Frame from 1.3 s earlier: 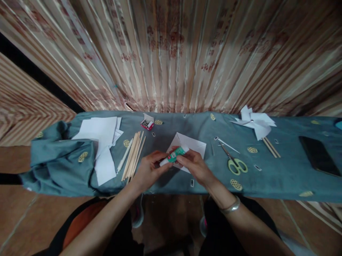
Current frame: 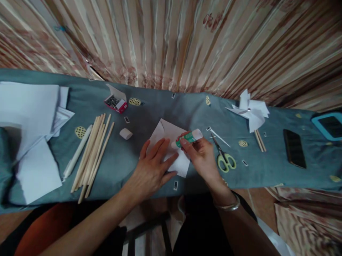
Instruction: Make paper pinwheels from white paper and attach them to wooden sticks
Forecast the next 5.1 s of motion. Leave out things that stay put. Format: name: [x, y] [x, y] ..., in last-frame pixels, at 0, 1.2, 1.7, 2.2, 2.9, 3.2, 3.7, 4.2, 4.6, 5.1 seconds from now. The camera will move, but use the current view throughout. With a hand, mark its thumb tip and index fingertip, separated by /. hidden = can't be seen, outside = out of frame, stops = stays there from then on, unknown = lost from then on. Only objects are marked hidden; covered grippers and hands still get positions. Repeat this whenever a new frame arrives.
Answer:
green and white glue stick: [188, 139] [179, 138] [175, 140] [175, 145] [181, 143] [182, 142] [182, 139] [179, 139] [178, 141] [201, 130]
right hand: [181, 139]/[181, 138] [171, 142]/[173, 138] [167, 146]/[169, 141] [169, 151]/[169, 146] [174, 150]/[174, 145] [175, 148]/[175, 143] [174, 145]/[175, 140] [170, 145]/[172, 140] [171, 145]/[172, 142] [205, 126]/[197, 129]

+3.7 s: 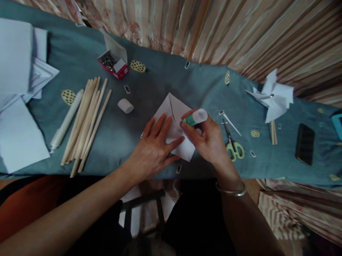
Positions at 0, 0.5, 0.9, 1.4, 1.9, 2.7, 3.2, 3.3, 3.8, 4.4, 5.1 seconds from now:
green and white glue stick: [193, 119] [190, 117] [189, 120] [218, 109] [221, 109] [181, 119] [180, 120] [179, 122] [174, 125] [129, 101] [131, 102]
white glue stick cap: [126, 106] [126, 106] [126, 106] [126, 106] [126, 106] [150, 119] [149, 119] [148, 121] [152, 125] [107, 109] [109, 110]
left hand: [178, 157]/[184, 139] [178, 157]/[184, 139] [177, 156]/[183, 139] [177, 158]/[184, 133] [154, 135]/[165, 116] [155, 128]/[152, 113] [153, 130]/[154, 116] [153, 129]/[154, 116] [154, 131]/[157, 119] [126, 112]/[123, 97] [169, 149]/[173, 147]
right hand: [183, 125]/[184, 120] [179, 124]/[181, 119] [180, 123]/[180, 121] [226, 103]/[213, 107] [238, 100]/[225, 104] [193, 121]/[190, 114] [190, 122]/[187, 116] [189, 123]/[186, 116] [184, 126]/[180, 120] [191, 139]/[185, 135] [194, 148]/[182, 140]

